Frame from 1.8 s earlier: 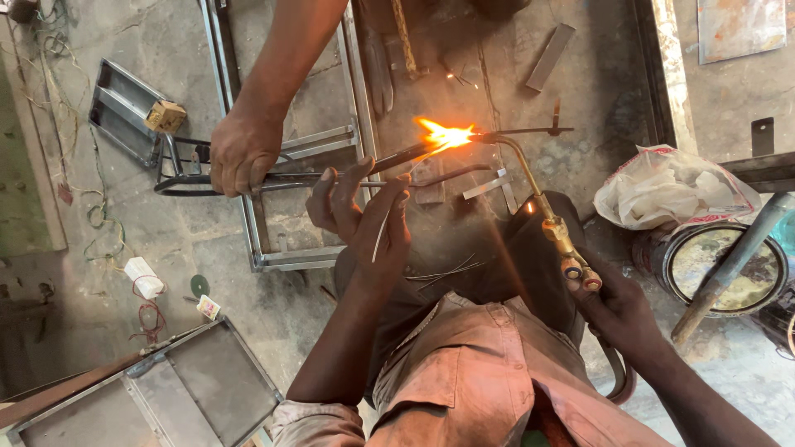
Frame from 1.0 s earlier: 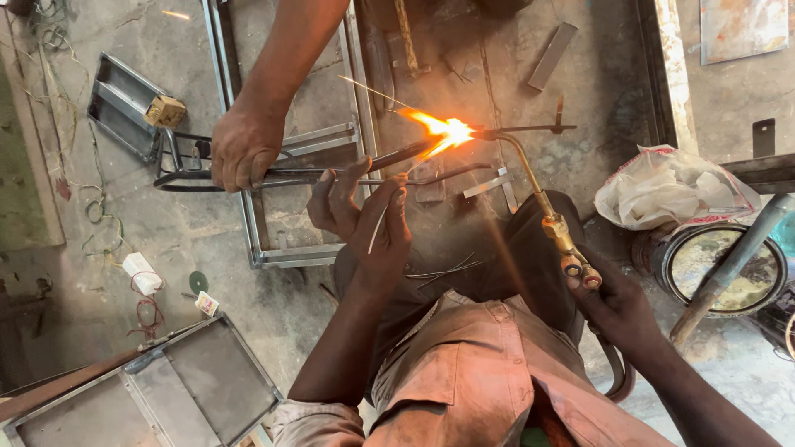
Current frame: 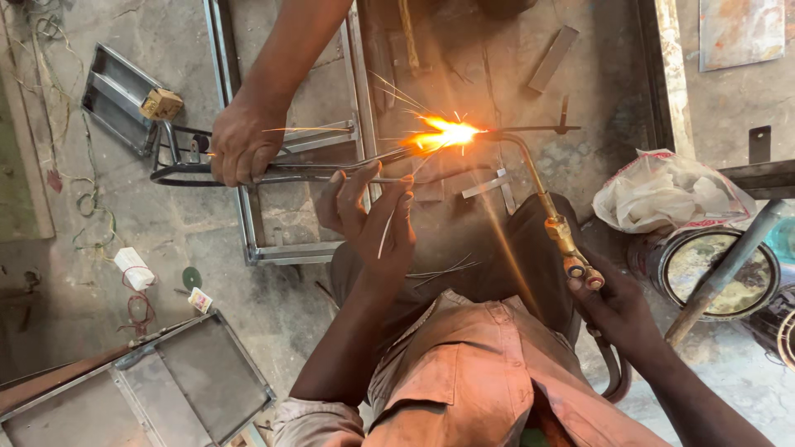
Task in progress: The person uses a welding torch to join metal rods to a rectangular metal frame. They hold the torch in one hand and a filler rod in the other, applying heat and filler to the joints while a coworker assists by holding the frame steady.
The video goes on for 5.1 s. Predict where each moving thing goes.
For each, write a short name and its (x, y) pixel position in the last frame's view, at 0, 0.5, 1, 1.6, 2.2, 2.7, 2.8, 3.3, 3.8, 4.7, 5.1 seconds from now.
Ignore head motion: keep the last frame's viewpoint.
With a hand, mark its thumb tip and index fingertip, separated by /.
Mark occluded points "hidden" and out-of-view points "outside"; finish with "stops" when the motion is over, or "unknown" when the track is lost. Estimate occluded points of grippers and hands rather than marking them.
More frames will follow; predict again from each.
brass welding torch: (559, 232) (557, 232) (556, 234) (557, 232) (554, 233) (552, 233) (551, 233) (553, 236) (563, 236) (650, 292) (683, 357)
thin filler rod: (396, 206) (398, 205) (398, 205) (394, 205) (398, 208) (398, 206) (399, 205) (401, 207) (402, 242) (374, 306) (381, 309)
left hand: (406, 192)/(405, 181) (410, 191)/(409, 178) (411, 189)/(405, 182) (409, 190)/(405, 179) (411, 192)/(407, 183) (411, 192)/(406, 186) (410, 191)/(407, 185) (410, 194)/(409, 183) (412, 231)/(411, 223) (382, 289)/(386, 276) (385, 307)/(395, 295)
right hand: (574, 285)/(572, 248) (572, 286)/(571, 249) (571, 288)/(571, 250) (572, 285)/(571, 249) (569, 285)/(567, 248) (568, 287)/(569, 248) (566, 286)/(568, 247) (567, 289)/(565, 250) (572, 289)/(576, 253) (610, 354)/(605, 336) (622, 405)/(625, 394)

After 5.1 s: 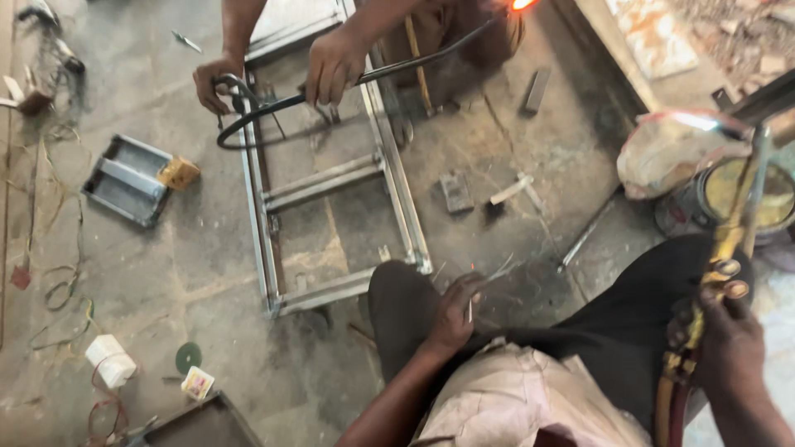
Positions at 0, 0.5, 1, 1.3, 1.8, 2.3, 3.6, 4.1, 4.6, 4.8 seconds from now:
brass welding torch: (728, 241) (728, 231) (733, 253) (712, 247) (639, 232) (558, 162) (490, 177) stops
thin filler rod: (472, 300) (464, 300) (433, 260) (432, 238) (415, 223) (390, 160) (415, 159) stops
bent black metal rod frame: (333, 87) (333, 87) (333, 87) (333, 87) (333, 87) (329, 171) (326, 151) stops
left hand: (474, 298)/(483, 282) (467, 301)/(471, 288) (429, 258)/(432, 254) (421, 237)/(428, 235) (405, 225)/(405, 222) (377, 164)/(382, 164) (420, 157)/(419, 153) stops
right hand: (704, 297)/(700, 291) (700, 282)/(698, 273) (703, 311)/(720, 298) (688, 305)/(705, 290) (635, 286)/(652, 258) (570, 204)/(577, 180) (507, 205)/(505, 190) stops

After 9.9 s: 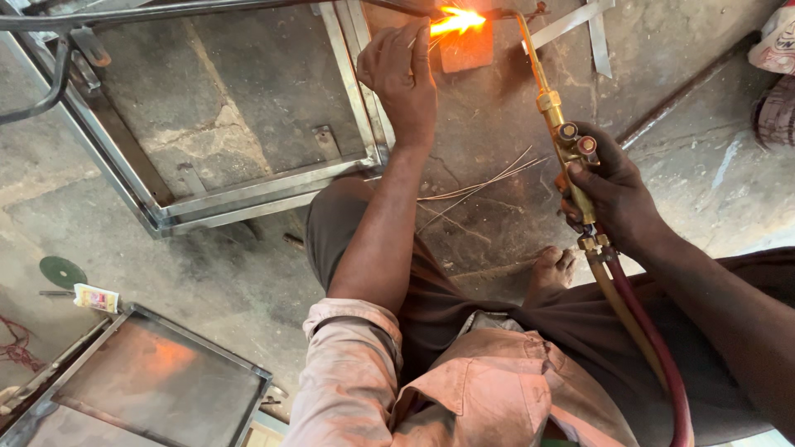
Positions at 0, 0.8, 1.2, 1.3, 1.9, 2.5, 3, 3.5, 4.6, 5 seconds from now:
right hand: (572, 167)/(566, 129) (568, 168)/(562, 130) (568, 166)/(561, 127) (568, 167)/(561, 129) (566, 165)/(559, 129) (563, 164)/(556, 127) (560, 164)/(552, 126) (561, 165)/(554, 127) (559, 167)/(552, 129) (556, 167)/(548, 130)

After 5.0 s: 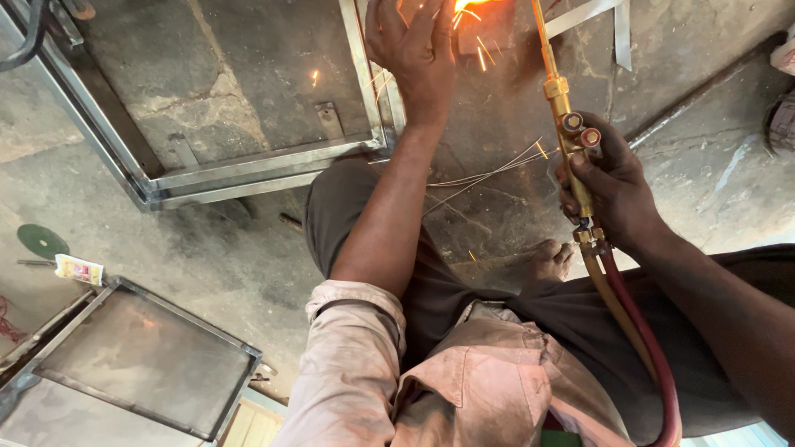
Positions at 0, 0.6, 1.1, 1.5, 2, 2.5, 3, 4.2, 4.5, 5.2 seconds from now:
brass welding torch: (558, 93) (558, 91) (559, 91) (557, 92) (557, 94) (555, 95) (554, 91) outside outside outside
thin filler rod: hidden hidden hidden hidden hidden hidden hidden (503, 169) (504, 177) (512, 191)
left hand: (451, 9)/outside (447, 7)/outside (449, 9)/outside (453, 10)/outside (451, 14)/outside (451, 15)/outside (440, 16)/outside (468, 197)/(490, 193) (478, 209)/(488, 203) (490, 217)/(506, 208)
right hand: (573, 159)/(568, 121) (573, 161)/(571, 119) (576, 161)/(573, 120) (575, 160)/(573, 121) (576, 159)/(573, 119) (574, 161)/(570, 122) (575, 157)/(571, 118) (760, 283)/outside (791, 313)/outside outside

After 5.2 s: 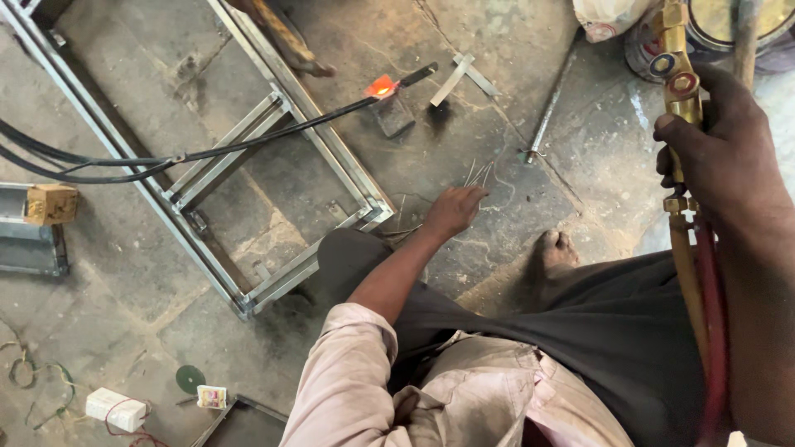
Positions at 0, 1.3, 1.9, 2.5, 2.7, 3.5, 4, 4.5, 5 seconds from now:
brass welding torch: (672, 22) hidden (633, 76) (694, 81) (691, 86) (590, 99) (582, 119) (580, 122) (588, 117)
flat silver metal strip: (476, 76) (476, 76) (476, 76) (476, 76) (482, 73) (402, 168) (405, 162) (389, 99) (399, 126)
left hand: (476, 206)/(482, 192) (484, 232)/(483, 219) (455, 212)/(460, 195) (502, 100)/(504, 78) (497, 106)/(499, 101) (385, 176)/(383, 177) (385, 164)/(383, 169) (360, 105)/(360, 106) (371, 136)/(368, 139)
right hand: (659, 120)/(683, 69) (708, 120)/(726, 94) (631, 133)/(640, 113) (681, 140)/(693, 121) (678, 142)/(690, 124) (601, 147)/(606, 129) (591, 160)/(593, 161) (590, 161)/(591, 159) (596, 157)/(599, 154)

